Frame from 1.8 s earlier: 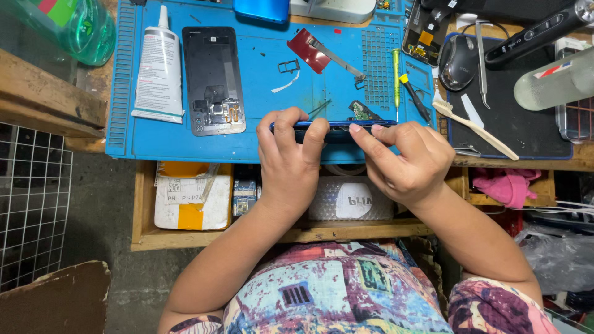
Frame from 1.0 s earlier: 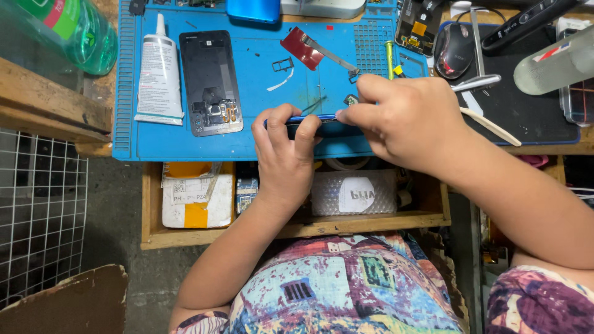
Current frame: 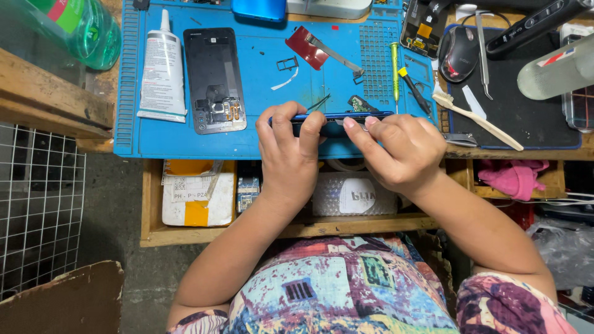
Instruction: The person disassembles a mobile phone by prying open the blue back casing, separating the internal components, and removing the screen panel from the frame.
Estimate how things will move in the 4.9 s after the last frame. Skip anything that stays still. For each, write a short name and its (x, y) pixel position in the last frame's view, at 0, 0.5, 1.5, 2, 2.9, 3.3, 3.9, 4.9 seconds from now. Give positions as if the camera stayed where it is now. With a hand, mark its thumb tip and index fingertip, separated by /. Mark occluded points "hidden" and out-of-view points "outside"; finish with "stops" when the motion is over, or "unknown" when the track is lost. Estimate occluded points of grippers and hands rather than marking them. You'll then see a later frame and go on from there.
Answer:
silver metal pry knife: (408, 131) (413, 143) (406, 90) (399, 87) (407, 123) (407, 124) (409, 119) (438, 113)
right hand: (366, 131)/(348, 123) (362, 139)/(344, 121) (360, 125)/(355, 116) (353, 126)/(354, 120) (368, 125)/(353, 115) (365, 125)/(352, 115) (364, 127)/(350, 118) (387, 118)/(372, 112)

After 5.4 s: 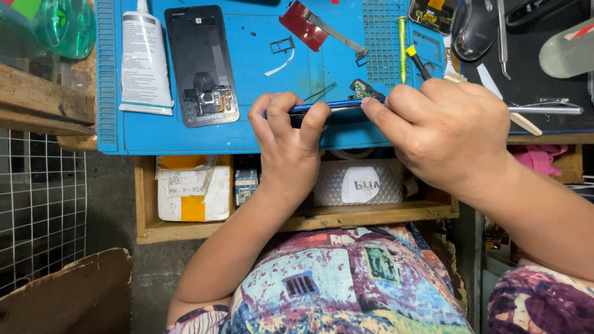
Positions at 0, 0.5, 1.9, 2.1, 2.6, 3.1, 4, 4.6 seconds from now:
blue mobile phone: (329, 109) (331, 111) (337, 120) (336, 120) (332, 111) (333, 106) stops
silver metal pry knife: (464, 109) (464, 101) (452, 94) (440, 95) (426, 94) (434, 93) (451, 92) (465, 97)
left hand: (316, 121)/(325, 106) (310, 124)/(328, 110) (308, 130)/(331, 125) (308, 129)/(329, 123) (312, 124)/(328, 113) (315, 122)/(324, 100) stops
right hand: (387, 117)/(370, 103) (400, 113)/(378, 108) (392, 117)/(384, 105) (381, 120)/(372, 102) (377, 111)/(361, 103) (370, 112)/(369, 52) (384, 98)/(361, 93) (394, 107)/(365, 97)

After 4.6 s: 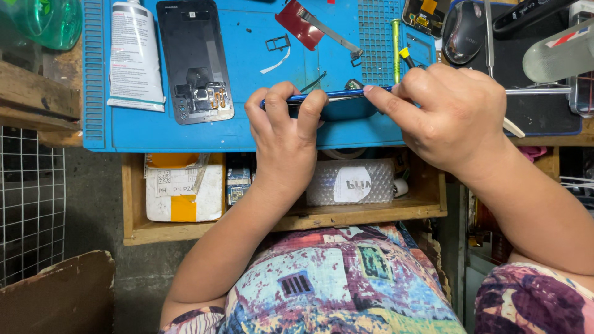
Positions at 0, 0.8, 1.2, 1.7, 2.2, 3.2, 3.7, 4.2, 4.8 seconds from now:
blue mobile phone: (329, 101) (331, 100) (330, 102) (331, 103) (332, 105) (330, 109) (331, 114) (336, 114) (337, 112)
silver metal pry knife: (464, 92) (441, 100) (442, 101) (450, 62) (433, 61) (461, 52) (456, 78) (455, 79) (461, 75)
left hand: (311, 115)/(324, 93) (315, 114)/(323, 95) (312, 113)/(324, 97) (316, 117)/(326, 101) (320, 119)/(331, 105) (321, 125)/(303, 109) (322, 131)/(283, 91) (331, 135)/(284, 90) (320, 141)/(329, 115)
right hand: (393, 102)/(365, 91) (383, 103)/(362, 98) (370, 101)/(357, 94) (371, 104)/(371, 100) (358, 109)/(369, 93) (372, 106)/(378, 102) (376, 130)/(383, 127) (380, 132)/(387, 130) (380, 127)/(383, 125)

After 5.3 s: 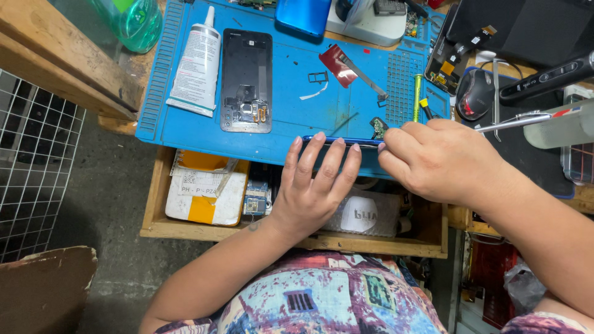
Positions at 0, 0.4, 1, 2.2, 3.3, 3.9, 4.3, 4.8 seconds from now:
silver metal pry knife: (473, 131) (478, 136) (454, 150) (426, 170) (439, 168) (433, 162) stops
left hand: (345, 169)/(355, 148) (347, 170)/(358, 150) (343, 167)/(354, 145) (331, 159)/(348, 137) (339, 156)/(346, 131) (335, 150)/(346, 127) (335, 148)/(345, 124) (337, 145)/(345, 124)
right hand: (395, 157)/(398, 156) (395, 155)/(402, 158) (417, 156)/(403, 147) (380, 158)/(373, 146) (393, 160)/(384, 152) (387, 150)/(379, 145) (378, 150)/(374, 141) (377, 147)/(371, 138)

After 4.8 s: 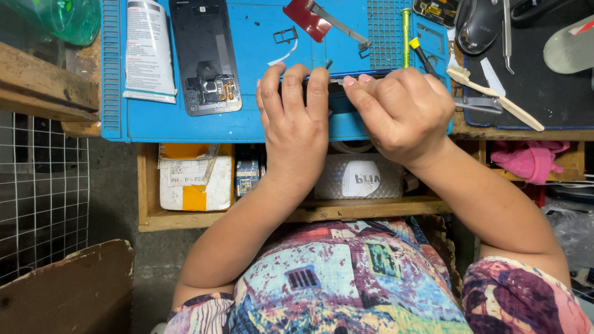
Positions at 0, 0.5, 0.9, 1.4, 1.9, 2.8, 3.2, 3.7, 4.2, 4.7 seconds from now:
blue mobile phone: (336, 82) (336, 83) (333, 83) (338, 83) (345, 87) (356, 111) (356, 156) (322, 166) (321, 170) (321, 174)
silver metal pry knife: (418, 94) (417, 105) (420, 94) (421, 87) (431, 105) (435, 126) (400, 137) (402, 109) (390, 152) hidden
left hand: (318, 96)/(321, 68) (322, 94)/(322, 72) (322, 93)/(321, 70) (323, 95)/(324, 70) (324, 104)/(322, 79) (345, 118)/(365, 73) (367, 161)/(350, 82) (276, 151)/(348, 124) (284, 160)/(349, 134) (293, 160)/(349, 139)
right hand: (356, 88)/(347, 78) (358, 91)/(349, 80) (348, 83)/(348, 87) (350, 83)/(357, 91) (400, 101)/(411, 72) (386, 128)/(393, 98) (375, 142)/(367, 127) (382, 127)/(382, 88) (364, 146)/(353, 140) (357, 152)/(346, 143)

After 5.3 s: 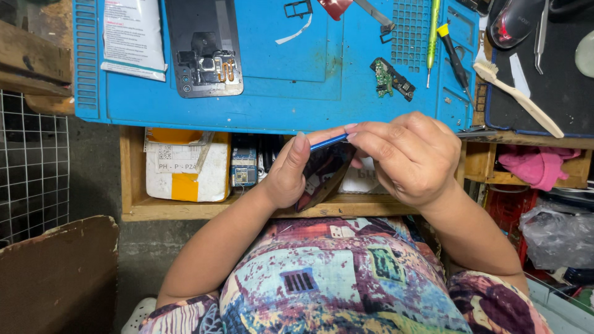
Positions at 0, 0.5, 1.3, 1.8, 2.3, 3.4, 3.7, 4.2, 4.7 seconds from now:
blue mobile phone: (325, 169) (326, 168) (326, 167) (331, 170) (342, 174) (363, 162) (363, 163) (361, 159) (356, 154)
silver metal pry knife: hidden hidden (454, 137) (450, 109) (462, 103) (481, 100) (493, 103) (485, 108) (486, 120)
left hand: (299, 138)/(357, 132) (300, 137)/(355, 132) (308, 135)/(356, 127) (313, 142)/(364, 132) (328, 162)/(371, 146) (361, 183)/(374, 135) (358, 183)/(380, 140) (352, 180)/(375, 139) (347, 172)/(371, 137)
right hand: (366, 142)/(356, 132) (361, 144)/(354, 131) (358, 147)/(352, 127) (378, 144)/(360, 136) (376, 164)/(389, 160) (407, 162)/(385, 152) (414, 161)/(395, 152) (407, 159)/(389, 148) (398, 156)/(383, 144)

